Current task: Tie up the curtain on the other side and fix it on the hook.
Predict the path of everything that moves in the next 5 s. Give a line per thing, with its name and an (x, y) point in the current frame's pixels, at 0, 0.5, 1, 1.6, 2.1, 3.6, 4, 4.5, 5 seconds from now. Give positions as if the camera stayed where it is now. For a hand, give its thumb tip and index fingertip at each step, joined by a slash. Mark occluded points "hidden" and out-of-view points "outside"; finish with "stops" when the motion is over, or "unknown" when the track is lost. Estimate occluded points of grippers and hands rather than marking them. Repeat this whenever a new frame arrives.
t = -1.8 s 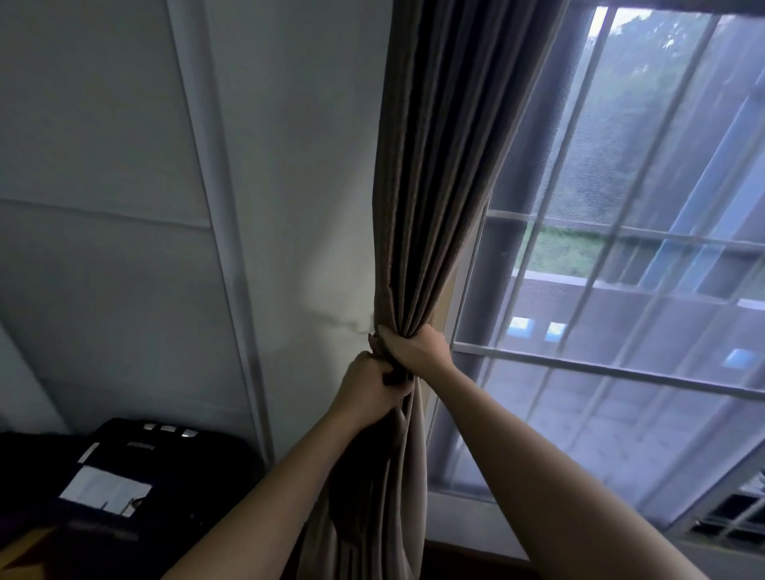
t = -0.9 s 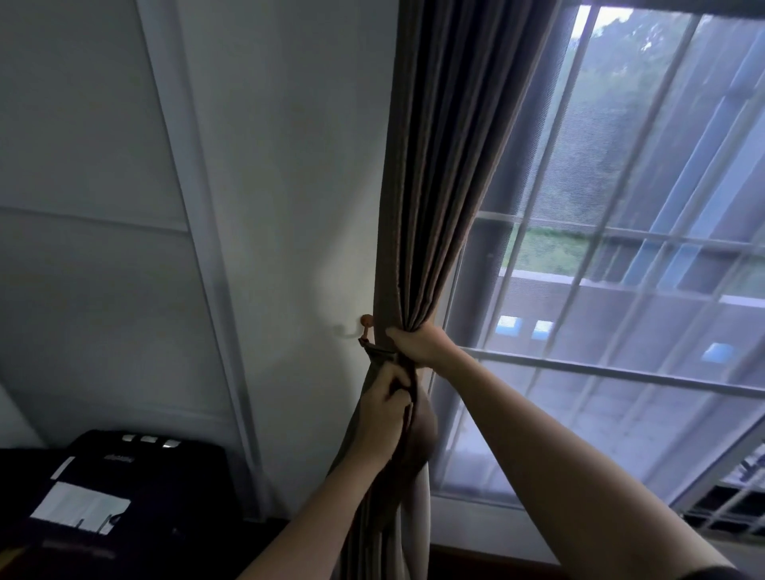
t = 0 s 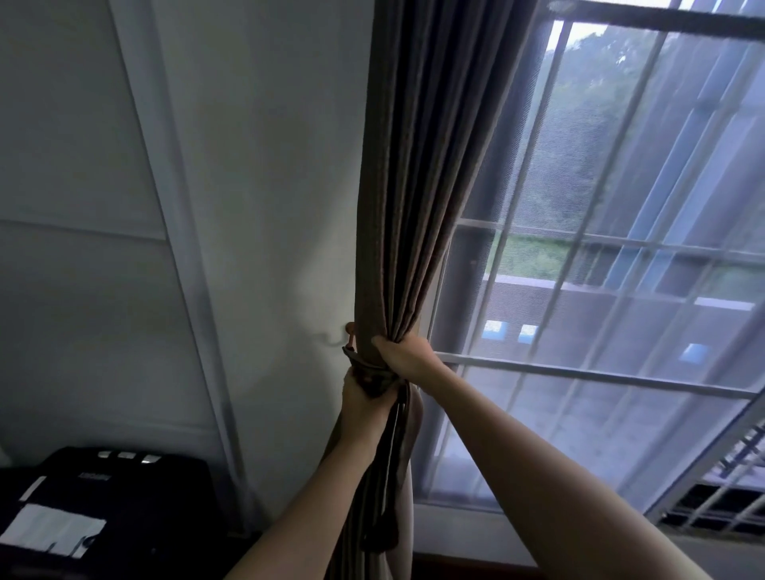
brown pleated curtain: (393, 287) (390, 289) (387, 289) (381, 291) (385, 293) (395, 294) (403, 294) (414, 294) (407, 293)
brown fabric tieback strap: (409, 425) (429, 421) (404, 396) (398, 407) (382, 370) (371, 377) (374, 376) (374, 367) (361, 358)
left hand: (400, 382)/(382, 367) (402, 363)/(377, 360) (390, 368)/(375, 379) (380, 354)/(365, 370) (383, 375)/(371, 383) (350, 352)/(348, 345) (353, 342)/(342, 343) (364, 329)/(346, 336) (325, 343)/(311, 333)
right hand: (373, 341)/(376, 344) (364, 343)/(371, 332) (385, 359)/(378, 354) (386, 357)/(385, 370) (374, 339)/(369, 339) (364, 340)/(374, 331) (371, 341)/(382, 328) (382, 341)/(391, 328) (373, 339)/(379, 332)

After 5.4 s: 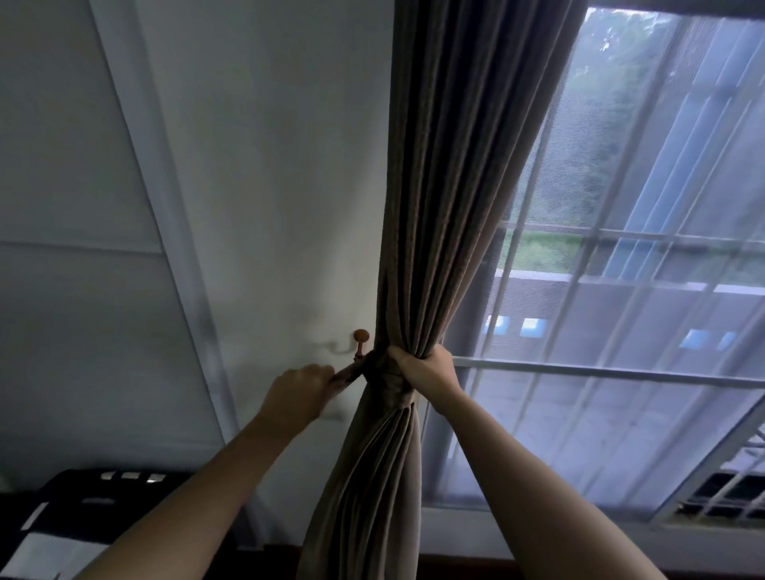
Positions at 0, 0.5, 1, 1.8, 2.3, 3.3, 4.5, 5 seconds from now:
brown pleated curtain: (417, 299) (413, 301) (418, 299) (426, 296) (421, 299) (420, 305) (416, 306) (400, 307)
brown fabric tieback strap: (373, 371) (396, 400) (426, 408) (432, 416) (453, 428) (434, 406) (442, 408) (415, 395)
left hand: (348, 383)/(319, 400) (418, 404)/(407, 412) (461, 407)/(445, 435) (431, 396)/(398, 365) (433, 383)/(405, 364) (438, 385)/(418, 370) (440, 407)/(408, 368) (416, 402)/(398, 362)
right hand: (392, 348)/(398, 342) (384, 362)/(388, 355) (391, 348)/(394, 359) (405, 346)/(404, 347) (446, 390)/(417, 364) (451, 408)/(445, 407) (444, 409)/(426, 383) (444, 389)/(433, 380)

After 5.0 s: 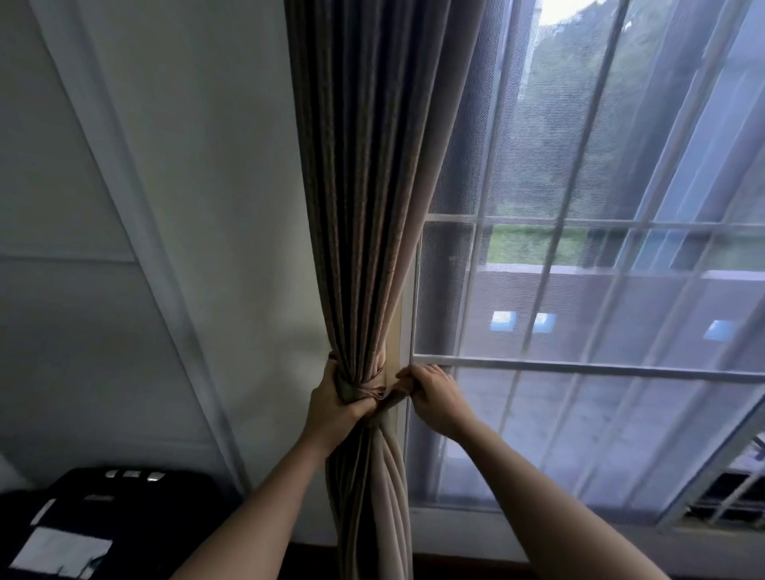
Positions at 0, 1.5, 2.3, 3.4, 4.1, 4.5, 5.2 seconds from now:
brown pleated curtain: (359, 306) (282, 294) (280, 303) (286, 306) (283, 300) (334, 310) (387, 292)
brown fabric tieback strap: (378, 395) (309, 382) (311, 391) (314, 392) (305, 384) (340, 390) (377, 375)
left hand: (374, 402)/(358, 362) (305, 379)/(300, 355) (305, 381)/(299, 357) (311, 381)/(303, 355) (304, 373)/(296, 348) (358, 400)/(339, 369) (359, 379)/(374, 370)
right hand: (410, 388)/(400, 379) (325, 360)/(349, 343) (333, 357)/(328, 350) (325, 357)/(324, 354) (332, 365)/(327, 351) (378, 355)/(368, 357) (373, 377)/(384, 339)

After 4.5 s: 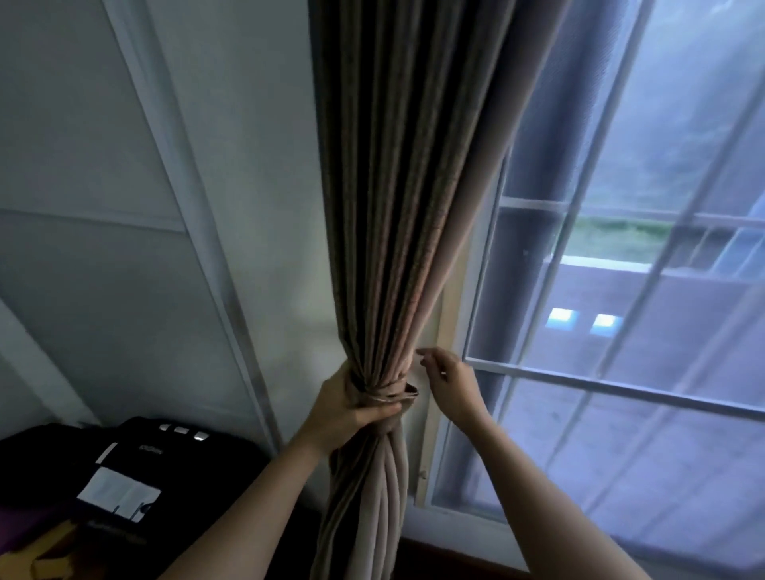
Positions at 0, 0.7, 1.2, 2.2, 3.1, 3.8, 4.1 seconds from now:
brown pleated curtain: (385, 304) (448, 288) (440, 289) (441, 289) (443, 298) (437, 301) (426, 304)
brown fabric tieback strap: (385, 395) (427, 379) (417, 374) (433, 386) (422, 380) stops
left hand: (404, 411)/(385, 369) (406, 383)/(423, 374) (366, 370)/(379, 361) (404, 367)/(407, 360) (389, 301)/(395, 312) (390, 440)/(394, 410) (389, 449)/(390, 427)
right hand: (429, 355)/(417, 356) (423, 386)/(439, 343) (423, 386)/(439, 340) (443, 333)/(449, 328) (484, 351)/(496, 340) (450, 445)/(453, 442) (438, 457)/(442, 446)

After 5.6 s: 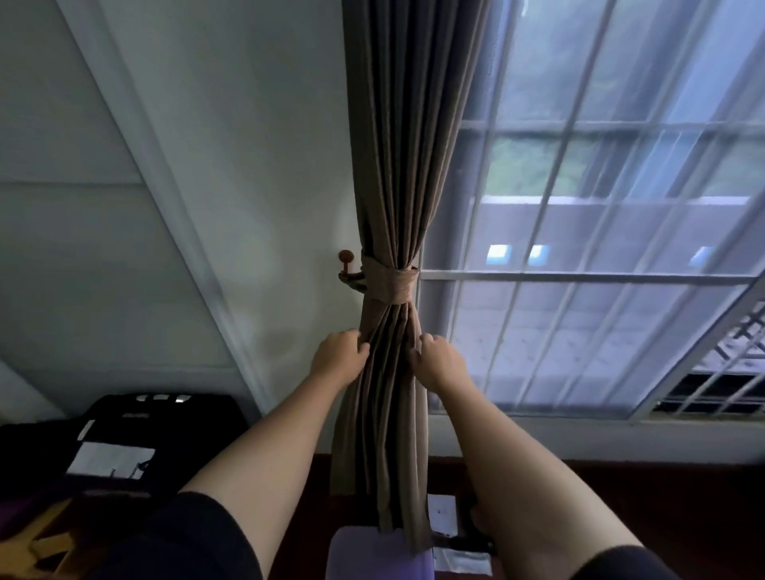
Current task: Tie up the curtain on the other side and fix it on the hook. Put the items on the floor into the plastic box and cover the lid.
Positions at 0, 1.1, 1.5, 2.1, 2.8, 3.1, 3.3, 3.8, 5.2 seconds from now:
brown pleated curtain: (393, 227) (389, 486) stops
purple plastic box: (373, 562) (373, 562) (373, 562) (371, 570) outside outside outside outside outside
translucent purple lid: (371, 553) (371, 553) (371, 553) (365, 565) outside outside outside outside outside
left hand: (365, 342)/(355, 338) (378, 566)/(351, 553) outside/(340, 579) outside outside outside outside outside outside
right hand: (416, 345)/(423, 345) (447, 555)/(449, 514) outside/(429, 556) outside/(428, 551) outside outside outside outside outside

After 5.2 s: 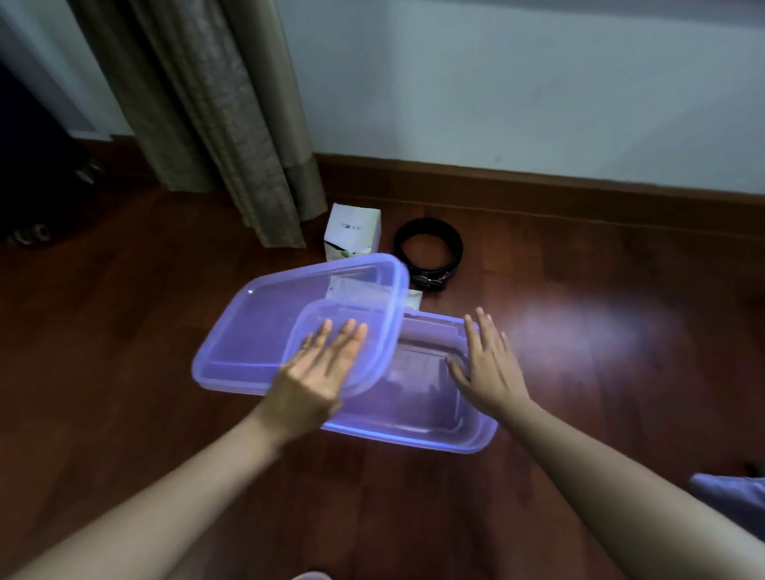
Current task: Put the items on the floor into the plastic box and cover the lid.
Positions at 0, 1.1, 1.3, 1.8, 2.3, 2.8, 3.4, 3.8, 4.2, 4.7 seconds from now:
translucent purple lid: (304, 328) (192, 350) (185, 351) stops
small white cardboard box: (353, 232) (353, 232) (353, 232) (357, 231) (355, 231) (374, 212) (338, 349) (348, 343) stops
left hand: (320, 374)/(362, 321) (233, 410)/(263, 361) (239, 347)/(243, 320) (355, 237)/(336, 225) (373, 249)/(334, 224) (380, 225)/(350, 200) (353, 381)/(323, 340) (372, 360)/(321, 321) (414, 264)/(397, 269) (433, 289)/(429, 270)
right hand: (450, 356)/(471, 319) (443, 353)/(461, 318) (444, 355)/(460, 323) (394, 323)/(406, 295) (391, 328)/(400, 297) (401, 326)/(416, 299) (427, 329)/(441, 295) (452, 329)/(468, 295) (469, 330)/(481, 307) (469, 330)/(477, 306)

